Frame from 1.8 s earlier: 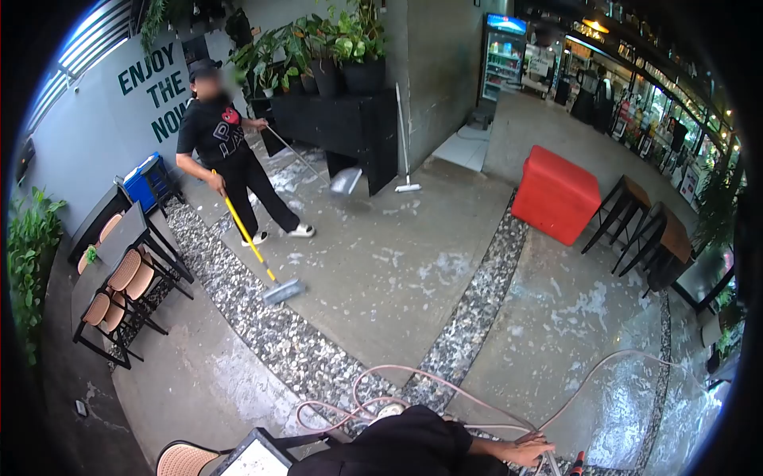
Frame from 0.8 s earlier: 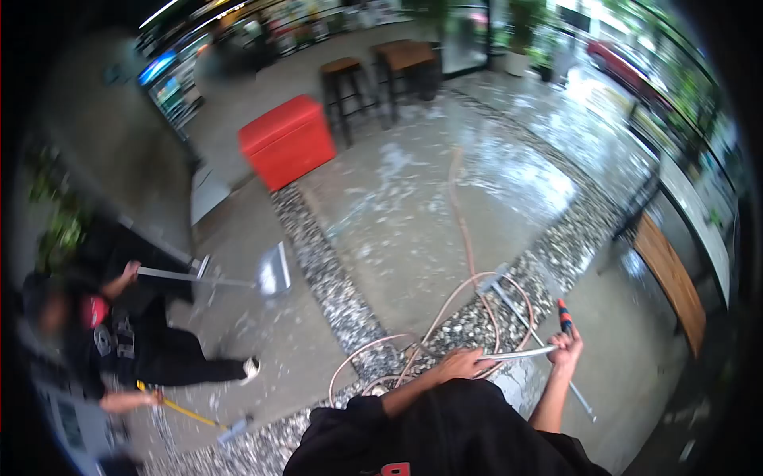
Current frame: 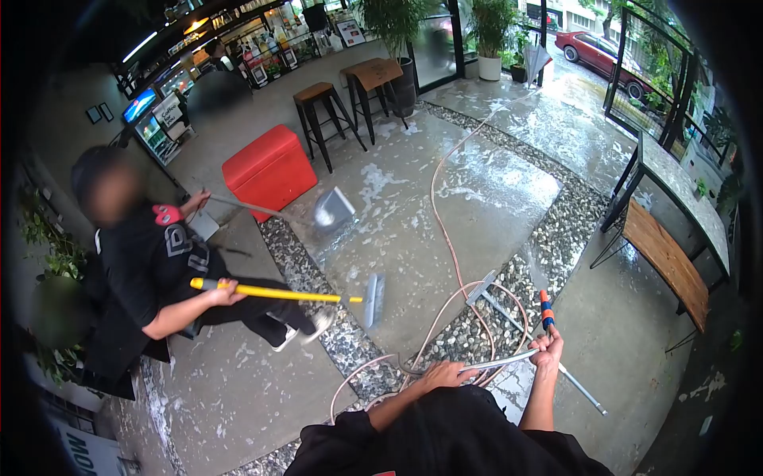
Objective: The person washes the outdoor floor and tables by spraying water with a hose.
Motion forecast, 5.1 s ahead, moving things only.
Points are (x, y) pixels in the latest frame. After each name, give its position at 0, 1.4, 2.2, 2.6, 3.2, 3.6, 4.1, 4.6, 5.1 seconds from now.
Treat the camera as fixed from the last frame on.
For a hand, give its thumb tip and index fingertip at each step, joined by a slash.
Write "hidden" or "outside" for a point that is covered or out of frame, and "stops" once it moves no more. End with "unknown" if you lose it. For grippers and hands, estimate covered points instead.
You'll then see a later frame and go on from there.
garden hose with orange and blue spray nozzle: (503, 362) (507, 405) (548, 365) (585, 367) (614, 354) (616, 338) (621, 337) (650, 346) (661, 357)
left hand: (475, 372)/(457, 374) (490, 395)/(477, 383) (495, 330)/(491, 325) (563, 314)/(557, 311) (600, 300)/(596, 297) (598, 288)/(594, 281) (607, 297)/(600, 283) (639, 309)/(632, 297) (656, 322)/(650, 312)
right hand: (553, 326)/(551, 338) (559, 423)/(552, 423) (606, 416)/(598, 409) (599, 429)/(599, 420) (625, 427)/(622, 419) (630, 417)/(623, 410) (633, 415)/(627, 406) (659, 413)/(653, 406) (662, 424)/(659, 417)

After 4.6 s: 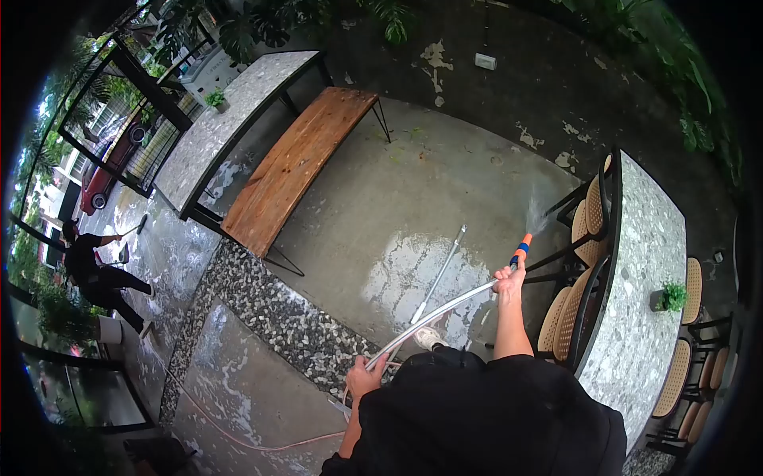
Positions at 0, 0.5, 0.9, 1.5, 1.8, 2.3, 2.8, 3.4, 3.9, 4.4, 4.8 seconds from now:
garden hose with orange and blue spray nozzle: (434, 314) (447, 273) (450, 262) (451, 264) (444, 263) (436, 271) (433, 268) (406, 293) (413, 293) stops
left hand: (384, 357)/(367, 365) (400, 313)/(384, 323) (405, 301)/(387, 312) (407, 300)/(388, 310) (399, 303)/(382, 314) unknown
right hand: (524, 255)/(513, 269) (532, 225)/(523, 234) unknown

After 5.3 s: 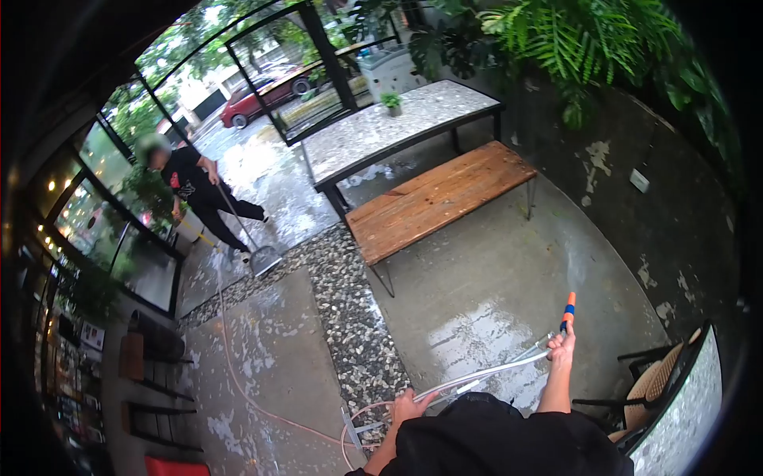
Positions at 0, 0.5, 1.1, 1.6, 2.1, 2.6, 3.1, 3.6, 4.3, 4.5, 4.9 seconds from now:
garden hose with orange and blue spray nozzle: (489, 371) (492, 383) (508, 417) (571, 372) (599, 347) (597, 339) (587, 343) (575, 349) (550, 370) (536, 378) (527, 387)
left hand: (434, 395)/(414, 399) (439, 405)/(418, 413) (453, 446)/(430, 447) (525, 403)/(498, 411) (560, 376)/(536, 385) (561, 370)/(538, 379) (554, 374)/(529, 387) (544, 387)/(522, 402) (523, 410)/(499, 428) (510, 423)/(489, 441) (502, 429)/(481, 446)
right hand: (572, 320)/(564, 336) (576, 324)/(570, 342) (596, 346)/(587, 357) (629, 308)/(620, 319) (637, 286)/(631, 299) (633, 277)/(628, 288) (618, 284)/(614, 293) (598, 278)/(597, 287) (565, 293)/(569, 302) (549, 296)/(553, 305) (541, 301)/(545, 310)

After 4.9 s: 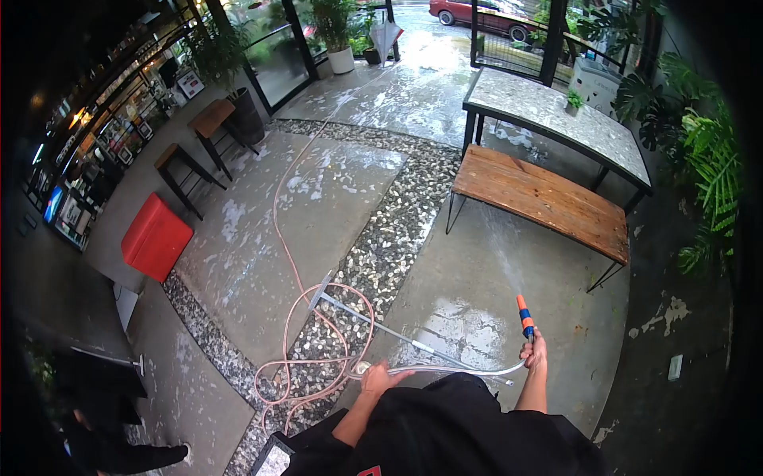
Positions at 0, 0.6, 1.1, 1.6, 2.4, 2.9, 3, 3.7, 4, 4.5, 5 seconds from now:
garden hose with orange and blue spray nozzle: (460, 370) (397, 353) (320, 346) (282, 336) (284, 296) (286, 291) (287, 292) (283, 304) (282, 303) (282, 302) (284, 313)
left hand: (411, 374)/(384, 371) (345, 355)/(326, 353) (275, 357)/(265, 363) (256, 370)/(253, 383) (260, 333)/(257, 350) (262, 329)/(257, 344) (262, 330)/(256, 344) (257, 339)/(254, 356) (258, 341)/(255, 359) (257, 341)/(254, 358) (255, 347)/(254, 365)
right hand: (537, 327)/(532, 337) (474, 307)/(470, 319) (374, 284)/(375, 296) (316, 257)/(320, 270) (320, 221)/(323, 231) (324, 215)/(327, 227) (325, 217)/(328, 228) (310, 230)/(315, 238) (311, 228)/(314, 236) (312, 226)/(316, 233) (311, 232)/(317, 241)

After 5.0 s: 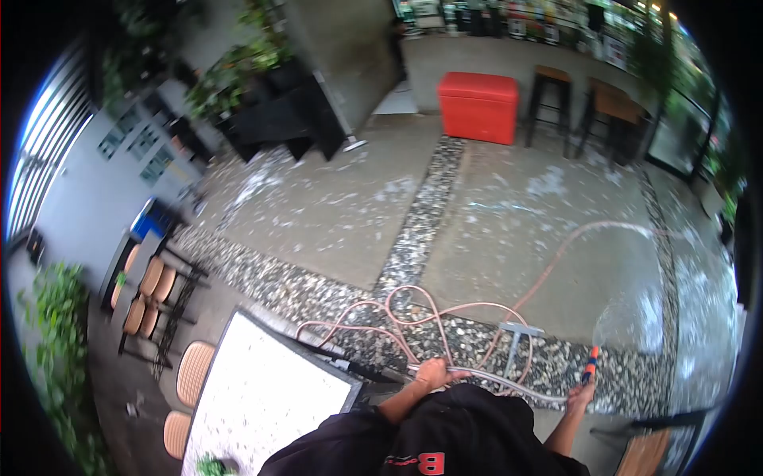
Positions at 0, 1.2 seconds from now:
garden hose with orange and blue spray nozzle: (510, 384) (472, 384)
left hand: (465, 374)/(442, 368) (421, 385)/(398, 382)
right hand: (596, 374)/(587, 378) (541, 333)/(540, 342)

